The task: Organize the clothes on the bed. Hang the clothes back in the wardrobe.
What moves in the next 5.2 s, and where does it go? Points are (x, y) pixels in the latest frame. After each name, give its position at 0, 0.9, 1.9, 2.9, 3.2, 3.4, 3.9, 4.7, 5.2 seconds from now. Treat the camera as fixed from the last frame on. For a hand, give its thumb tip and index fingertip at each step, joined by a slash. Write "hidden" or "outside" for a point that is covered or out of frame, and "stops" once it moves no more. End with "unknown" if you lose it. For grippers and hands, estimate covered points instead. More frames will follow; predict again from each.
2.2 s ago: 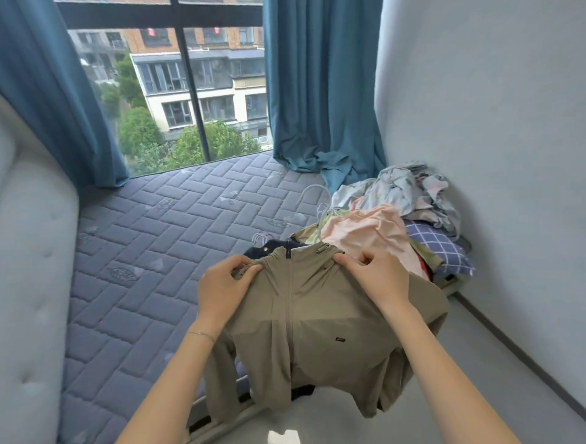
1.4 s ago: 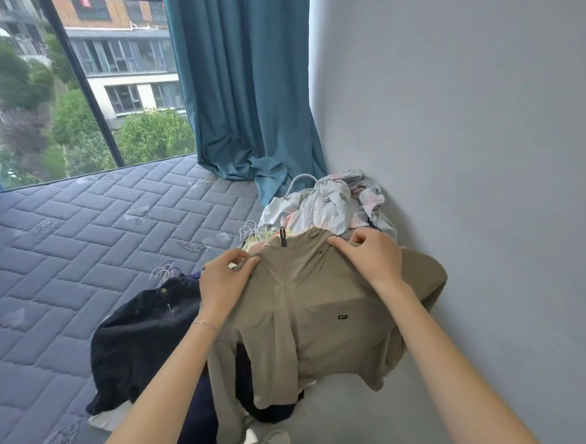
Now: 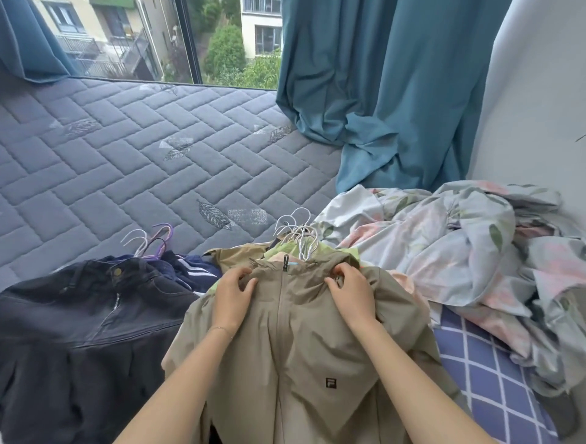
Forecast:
black denim skirt on hanger: (87, 348) (87, 348) (87, 348) (87, 348) (87, 348) (82, 342) (32, 336) (35, 346) (27, 355)
navy track pants on white hanger: (165, 267) (165, 267) (165, 267) (165, 267) (165, 267) (165, 267) (165, 267) (165, 267) (98, 302)
left hand: (254, 282)/(253, 276) (85, 415)/(80, 327) outside (75, 313)/(70, 284) (82, 312)/(78, 289) (82, 306)/(80, 285) (76, 281)/(79, 272) (51, 317)/(51, 306) (32, 329)/(31, 319)
right hand: (326, 280)/(331, 277) (247, 374)/(256, 292) outside (151, 297)/(175, 275) (165, 292)/(175, 293) (164, 301)/(179, 299) (111, 293)/(112, 296) (153, 291)/(184, 274) (151, 292)/(168, 295)

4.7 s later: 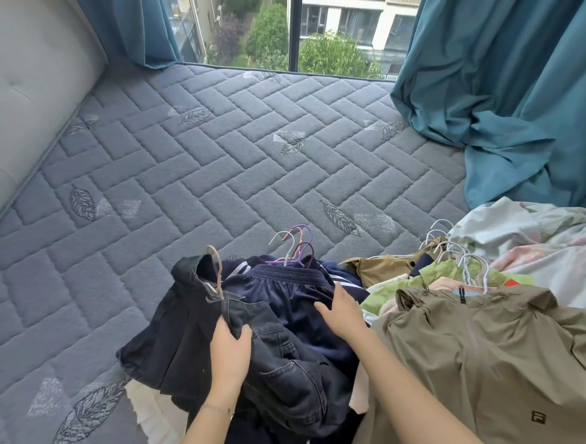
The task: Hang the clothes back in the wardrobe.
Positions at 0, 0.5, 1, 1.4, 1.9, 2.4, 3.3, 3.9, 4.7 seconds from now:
black denim skirt on hanger: (233, 352) (232, 362) (190, 368) outside hidden hidden hidden hidden hidden
navy track pants on white hanger: (298, 307) (290, 313) (279, 351) outside hidden hidden hidden hidden hidden
left hand: (246, 324)/(239, 311) (234, 337)/(230, 325) (162, 364)/(157, 348) outside unknown
right hand: (317, 302)/(338, 285) (318, 303)/(329, 306) (268, 304)/(279, 320) outside unknown

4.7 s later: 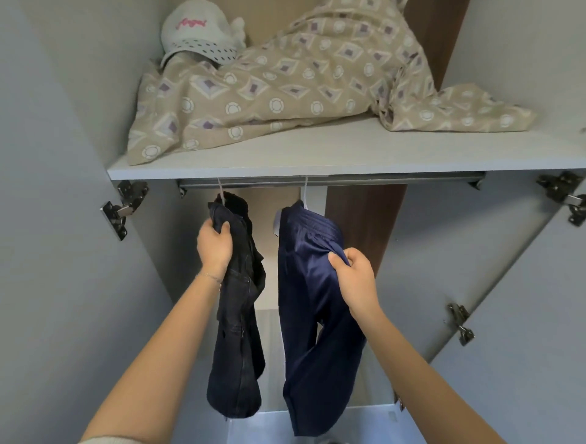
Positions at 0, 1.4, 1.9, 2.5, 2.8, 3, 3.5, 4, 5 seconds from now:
black denim skirt on hanger: (236, 307) (208, 308) (207, 311) (209, 351) (209, 351) (209, 351) (209, 351) (209, 351) hidden
navy track pants on white hanger: (316, 316) (273, 296) (241, 301) (228, 312) (232, 318) (232, 318) (232, 318) (232, 318) hidden
left hand: (224, 223)/(225, 226) (197, 246)/(188, 237) (189, 239)/(180, 223) (189, 271)/(183, 251) (185, 275)/(178, 250) (160, 296)/(147, 265) unknown
right hand: (334, 254)/(343, 266) (265, 227)/(269, 235) (223, 239)/(226, 245) (220, 258)/(224, 260) (234, 258)/(242, 243) (224, 277)/(230, 246) outside unknown

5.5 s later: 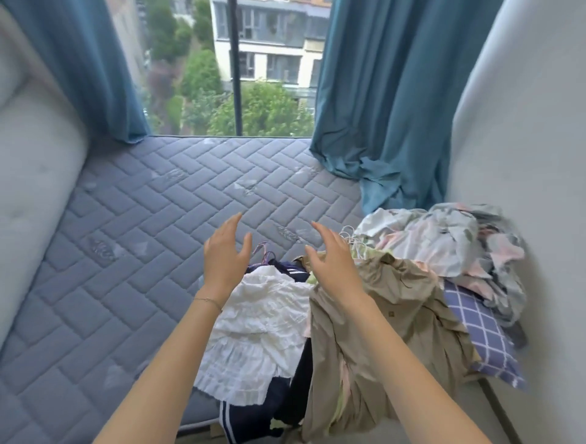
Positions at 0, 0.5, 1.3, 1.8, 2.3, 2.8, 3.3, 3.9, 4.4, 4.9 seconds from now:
white ruffled skirt on hanger: (256, 334) (256, 334) (246, 330) (224, 305) (230, 317) (232, 318) (233, 316) (205, 332) outside outside
dark striped track pants on purple hanger: (266, 407) (266, 407) (266, 407) (266, 407) (266, 407) (277, 312) (279, 314) (262, 315) (190, 403) outside
left hand: (245, 234)/(236, 215) (241, 265)/(235, 254) (253, 288)/(245, 281) (232, 270)/(227, 278) (232, 289)/(230, 299) (240, 287)/(236, 299) (228, 282)/(225, 294) (167, 281)/(166, 302) outside unknown
right hand: (305, 245)/(308, 223) (277, 269)/(279, 258) (275, 284)/(277, 287) (238, 282)/(236, 282) (275, 281)/(282, 271) (280, 280)/(287, 281) (271, 271)/(280, 279) (240, 261)/(253, 269) (98, 347)/(135, 343) unknown

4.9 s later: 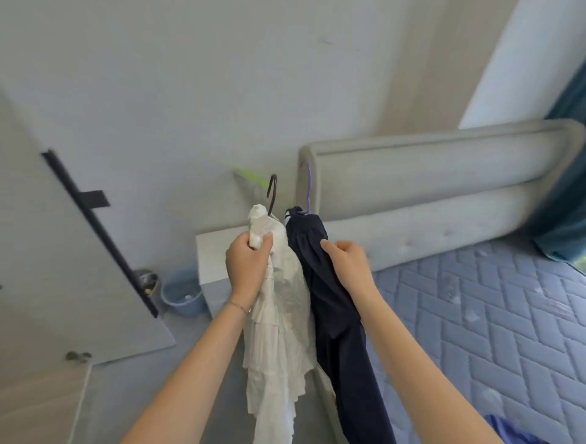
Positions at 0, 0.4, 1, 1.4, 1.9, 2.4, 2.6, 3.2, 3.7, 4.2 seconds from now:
white ruffled skirt on hanger: (277, 320) (155, 309) outside outside outside outside outside outside outside outside
dark striped track pants on purple hanger: (341, 330) (197, 284) (37, 276) outside outside outside outside outside outside outside
left hand: (267, 236)/(259, 253) (109, 226)/(98, 248) outside outside outside outside outside outside outside outside
right hand: (324, 243)/(344, 256) (172, 213)/(190, 222) outside outside outside outside outside outside outside outside

